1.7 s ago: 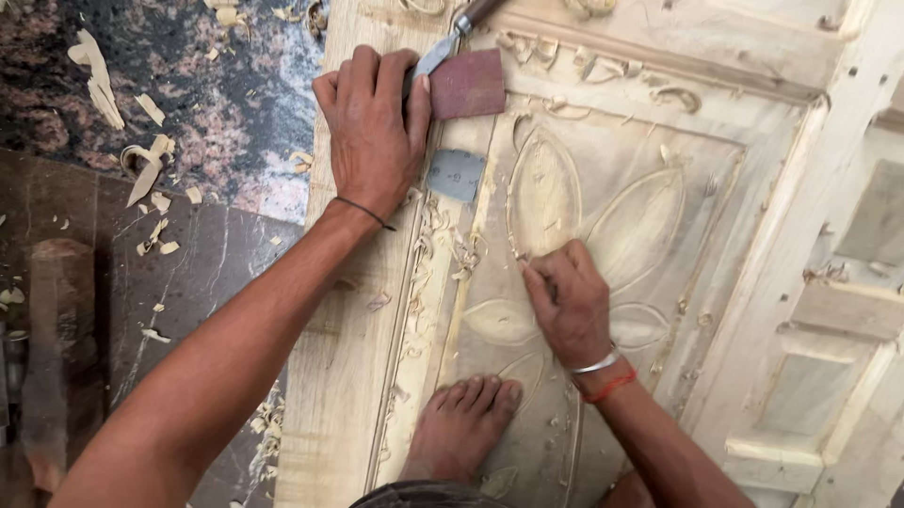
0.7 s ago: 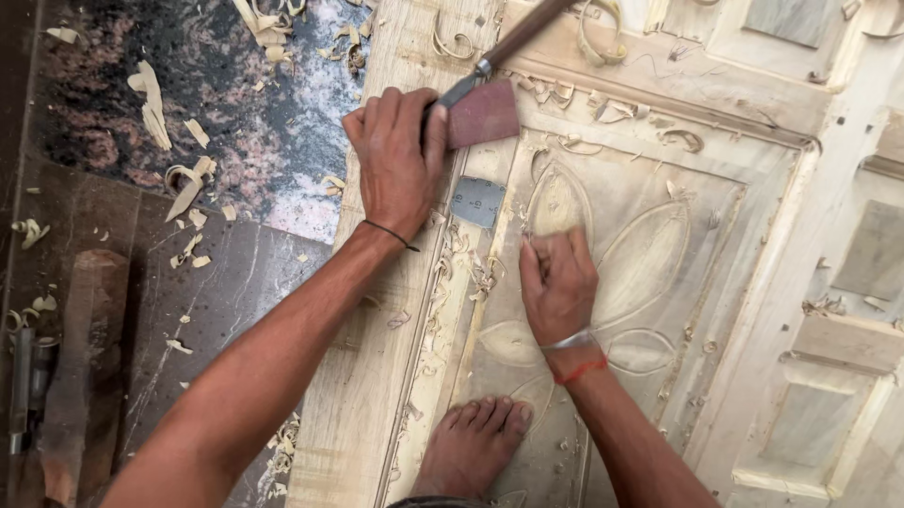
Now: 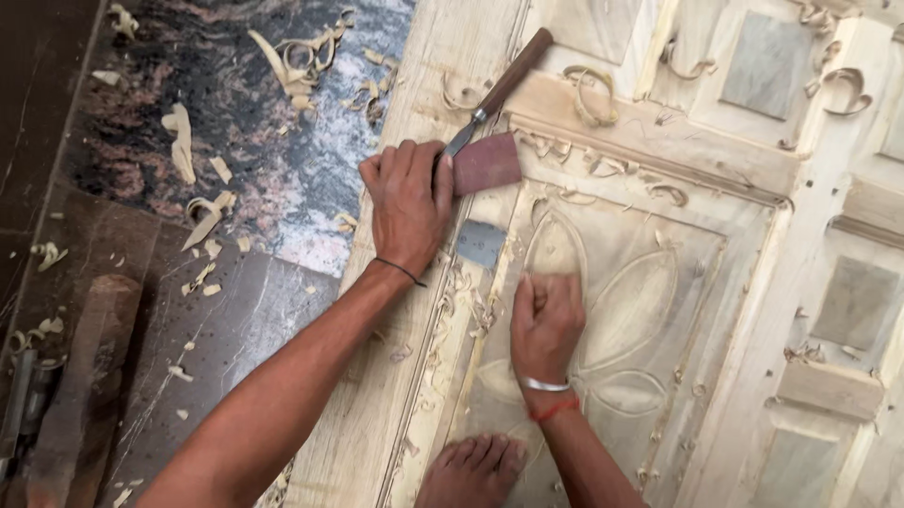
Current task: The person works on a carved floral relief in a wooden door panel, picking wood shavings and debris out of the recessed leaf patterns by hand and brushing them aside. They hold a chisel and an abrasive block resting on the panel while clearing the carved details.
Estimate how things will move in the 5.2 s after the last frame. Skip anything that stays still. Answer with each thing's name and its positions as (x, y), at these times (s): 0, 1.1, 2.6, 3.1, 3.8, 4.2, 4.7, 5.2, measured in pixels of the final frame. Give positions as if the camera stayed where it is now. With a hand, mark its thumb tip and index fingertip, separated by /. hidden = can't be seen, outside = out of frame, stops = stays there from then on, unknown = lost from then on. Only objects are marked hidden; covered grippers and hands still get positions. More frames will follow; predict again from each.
small folded piece of sandpaper: hidden hidden hidden hidden (533, 324) (545, 345) (526, 317) (551, 353)
right hand: (527, 261)/(538, 282) (540, 241)/(545, 265) (530, 269)/(540, 284) (528, 293)/(541, 308) (530, 322)/(535, 320) (539, 340)/(545, 344) (542, 339)/(549, 344) (545, 352)/(551, 356)

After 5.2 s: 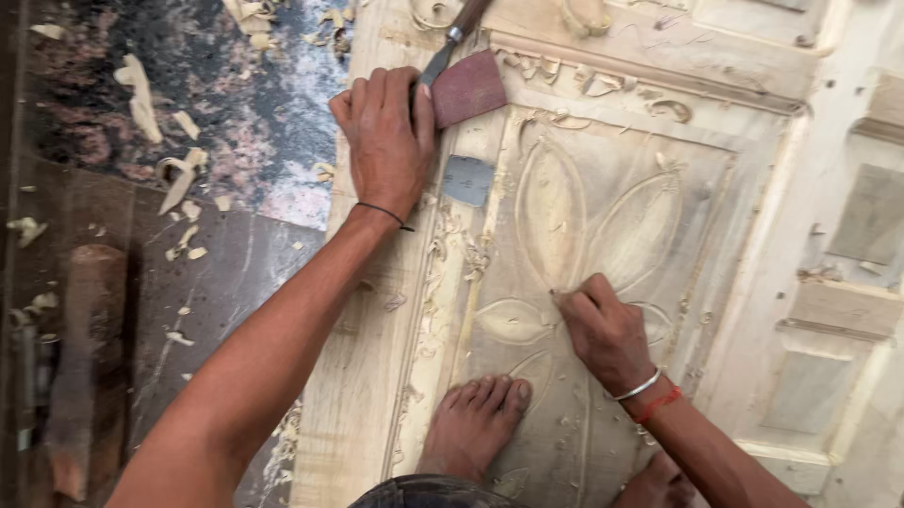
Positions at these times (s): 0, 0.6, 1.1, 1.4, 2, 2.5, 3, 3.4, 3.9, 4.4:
small folded piece of sandpaper: (554, 295) (559, 299) (538, 275) (612, 249) (558, 288) (561, 287) (563, 270) (564, 283) (553, 293) (555, 297)
right hand: (548, 294)/(554, 297) (556, 306)/(561, 304) (546, 286)/(563, 292) (611, 260)/(613, 261) (550, 286)/(555, 288) (557, 295)/(558, 291) (559, 289)/(562, 296) (558, 295)/(560, 301) (557, 291)/(561, 288) (553, 308)/(557, 304)

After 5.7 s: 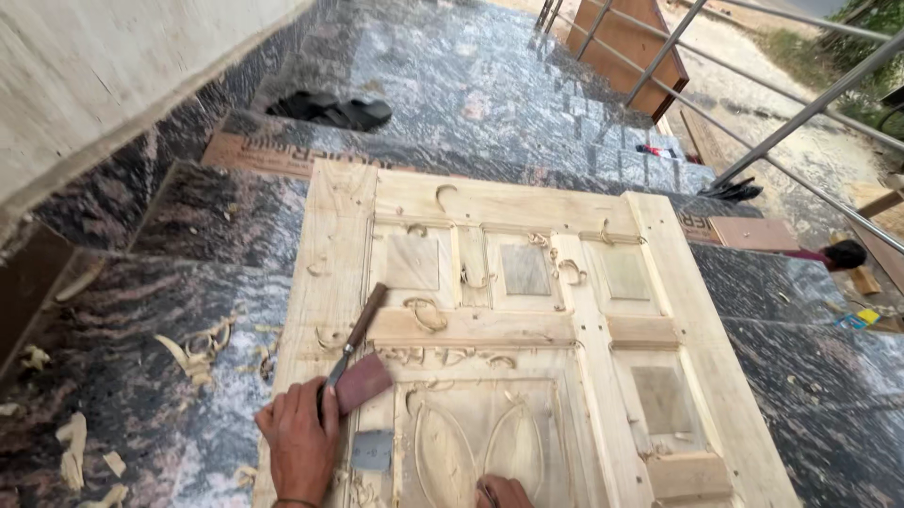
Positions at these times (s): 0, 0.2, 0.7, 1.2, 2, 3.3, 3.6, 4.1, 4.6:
right hand: (464, 467)/(468, 452) (462, 478)/(465, 468) (486, 482)/(487, 480) outside outside (429, 466)/(449, 487) (431, 453)/(439, 469) (430, 431)/(438, 445) (434, 417)/(441, 433)

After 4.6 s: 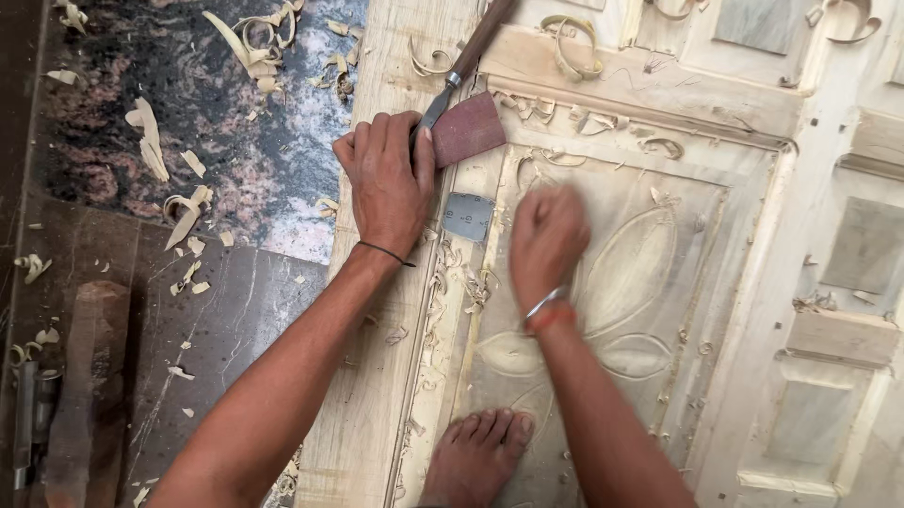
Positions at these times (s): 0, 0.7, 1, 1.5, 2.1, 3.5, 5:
right hand: (537, 192)/(542, 212) (537, 188)/(542, 204) (536, 191)/(542, 207) (537, 192)/(544, 209) (537, 182)/(545, 198) (584, 230)/(583, 214) (557, 209)/(549, 194)

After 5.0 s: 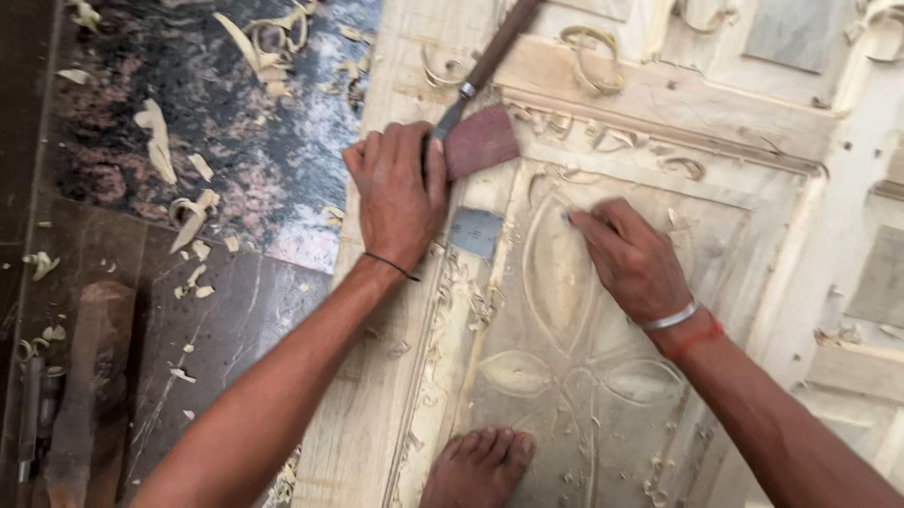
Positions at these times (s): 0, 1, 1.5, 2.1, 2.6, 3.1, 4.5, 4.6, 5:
small folded piece of sandpaper: (569, 217) (552, 204) (549, 200) (546, 195) (577, 237) (589, 291) (570, 290) (574, 242) (584, 239)
right hand: (569, 223)/(561, 207) (547, 196)/(532, 165) unknown

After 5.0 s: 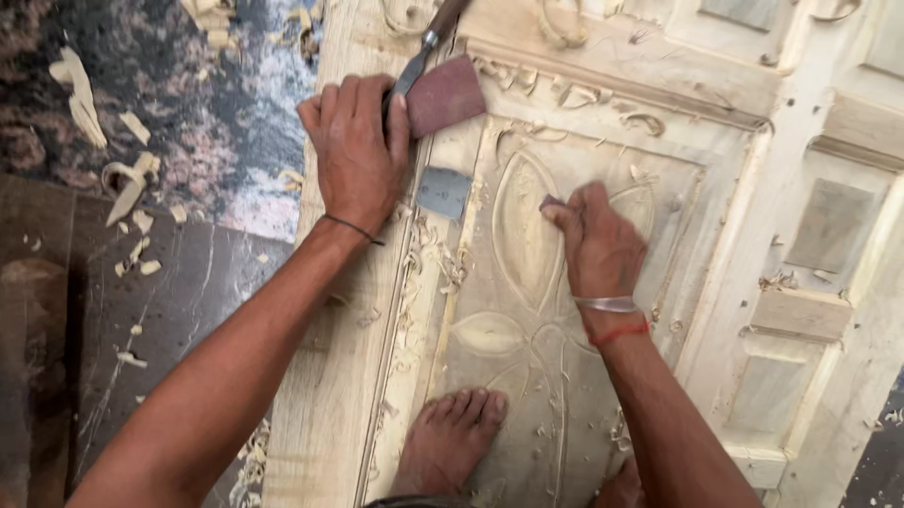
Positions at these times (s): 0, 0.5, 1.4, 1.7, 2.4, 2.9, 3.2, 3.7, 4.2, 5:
small folded piece of sandpaper: (549, 203) (543, 250) (544, 181) (539, 215) (541, 195) (536, 169) (531, 156) (537, 231) (537, 201) (534, 221)
right hand: (548, 225)/(573, 236) (543, 228)/(568, 237) (547, 205)/(570, 212) (539, 214)/(564, 224) (537, 188)/(566, 199) (535, 178)/(560, 188) (530, 174)/(557, 188) (536, 209)/(554, 224) (537, 214)/(558, 229) (533, 236)/(550, 254)

